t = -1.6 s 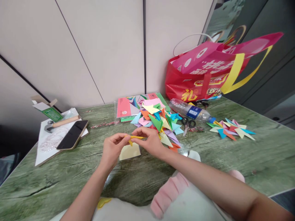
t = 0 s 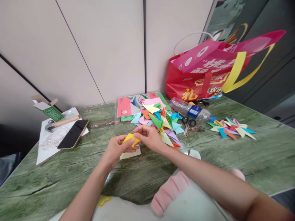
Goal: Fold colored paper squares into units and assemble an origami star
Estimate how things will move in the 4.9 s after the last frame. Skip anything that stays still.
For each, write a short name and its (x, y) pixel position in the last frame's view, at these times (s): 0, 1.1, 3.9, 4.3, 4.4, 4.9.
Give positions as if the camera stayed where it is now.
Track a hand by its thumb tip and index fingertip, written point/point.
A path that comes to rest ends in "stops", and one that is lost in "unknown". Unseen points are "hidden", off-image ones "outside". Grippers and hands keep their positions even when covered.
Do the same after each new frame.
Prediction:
bright yellow folded paper unit: (131, 139) (133, 146) (151, 109) stops
pale yellow paper square: (130, 152) (130, 152) (130, 152) (135, 148) stops
left hand: (136, 141)/(137, 140) (137, 146)/(133, 146) unknown
right hand: (133, 135)/(134, 133) (132, 139)/(131, 137) (125, 150)/(126, 152) (144, 145)/(136, 139) (144, 153)/(136, 143) (144, 156)/(136, 147)

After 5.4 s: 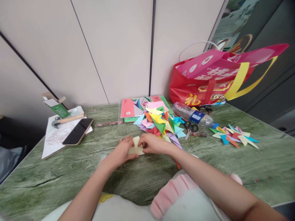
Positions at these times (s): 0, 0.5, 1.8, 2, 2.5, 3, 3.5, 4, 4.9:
pale yellow paper square: (136, 147) (137, 148) (137, 143) (134, 136) (129, 134) (131, 132) (133, 131) (134, 132) (133, 134)
left hand: (137, 157)/(136, 149) (137, 162)/(136, 150) (136, 147)/(137, 150) (127, 132)/(126, 128) (126, 132)/(128, 126) (128, 135)/(127, 124) (133, 135)/(128, 124) (134, 137)/(129, 126) (132, 134)/(129, 129)
right hand: (145, 152)/(138, 148) (145, 157)/(138, 148) (141, 152)/(139, 147) (139, 138)/(139, 140) (139, 138)/(137, 140) (136, 138)/(138, 137) (138, 133)/(141, 134) (138, 133)/(140, 125) (139, 131)/(139, 127)

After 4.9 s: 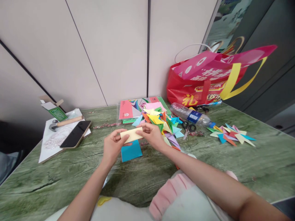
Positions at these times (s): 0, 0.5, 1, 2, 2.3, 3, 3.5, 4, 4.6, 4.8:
pale yellow paper square: (131, 135) (132, 135) (132, 135) (132, 135) (132, 135) (132, 142) (132, 138) (132, 138) (129, 136) (129, 136)
left hand: (130, 135)/(127, 131) (130, 135)/(127, 131) (130, 135)/(128, 130) (130, 136)/(129, 131) (130, 135)/(129, 131) (132, 138)/(132, 135) (131, 137)/(131, 135) (130, 136)/(130, 133) (127, 134)/(127, 132) (127, 135)/(127, 132)
right hand: (137, 132)/(137, 128) (137, 132)/(137, 129) (137, 132)/(137, 129) (136, 132)/(137, 129) (136, 132)/(137, 129) (135, 136)/(136, 134) (133, 145)/(134, 136) (134, 140)/(137, 136) (136, 132)/(135, 129) (136, 132)/(135, 128)

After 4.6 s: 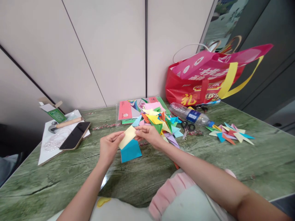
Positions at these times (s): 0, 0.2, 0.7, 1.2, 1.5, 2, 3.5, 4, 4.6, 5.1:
pale yellow paper square: (128, 137) (128, 137) (130, 144) (130, 143) (130, 137) (129, 136) (131, 133) stops
left hand: (126, 135)/(126, 132) (126, 135)/(126, 133) (131, 140)/(130, 138) (130, 139)/(128, 135) (133, 142)/(127, 132) (133, 142)/(129, 137) (131, 140)/(131, 132) (132, 140)/(131, 133) (129, 137)/(130, 133) (133, 141)/(131, 135)
right hand: (135, 133)/(133, 130) (135, 132)/(134, 129) (133, 145)/(131, 141) (133, 143)/(131, 137) (134, 139)/(133, 133) (134, 138)/(133, 132) (136, 135)/(134, 130) (136, 135)/(134, 130) (135, 137)/(133, 131) (134, 139)/(134, 131)

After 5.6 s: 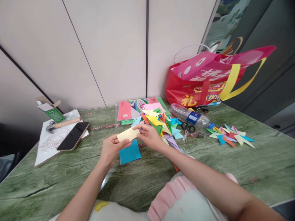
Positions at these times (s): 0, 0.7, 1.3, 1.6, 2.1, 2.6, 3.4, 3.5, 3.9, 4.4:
pale yellow paper square: (128, 134) (129, 139) (134, 139) (141, 136) (135, 144) (129, 145) (129, 142) (132, 142) (134, 143) (130, 138)
left hand: (130, 140)/(128, 134) (130, 140)/(133, 136) (138, 149)/(136, 135) (135, 143)/(132, 134) (134, 141)/(137, 137) (129, 137)/(133, 135) (127, 136)/(131, 134) (128, 137)/(131, 134) (132, 140)/(135, 140) (131, 137)/(133, 135)
right hand: (137, 136)/(133, 130) (135, 130)/(132, 135) (136, 135)/(137, 126) (137, 133)/(140, 127) (129, 151)/(133, 142) (130, 147)/(131, 144) (133, 140)/(130, 140) (135, 136)/(131, 137) (137, 134)/(132, 134) (128, 150)/(127, 146)

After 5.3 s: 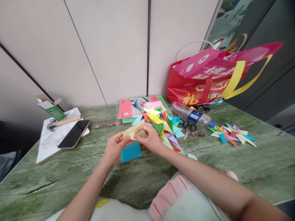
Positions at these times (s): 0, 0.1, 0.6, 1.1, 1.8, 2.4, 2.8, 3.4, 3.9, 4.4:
pale yellow paper square: (133, 131) (134, 131) (134, 132) (134, 131) (133, 135) (132, 132) (132, 130) (129, 129) (128, 129) (137, 145)
left hand: (133, 137)/(134, 130) (133, 137)/(133, 131) (133, 138)/(132, 133) (133, 138)/(132, 133) (133, 143)/(135, 138) (134, 139)/(134, 137) (135, 138)/(135, 135) (132, 136)/(132, 133) (130, 136)/(131, 133) (137, 147)/(134, 141)
right hand: (136, 135)/(136, 134) (135, 136)/(136, 133) (134, 137)/(135, 133) (134, 137)/(135, 133) (133, 141)/(134, 137) (134, 139)/(136, 131) (134, 139)/(138, 123) (135, 139)/(137, 122) (137, 139)/(137, 124) (143, 128)/(139, 122)

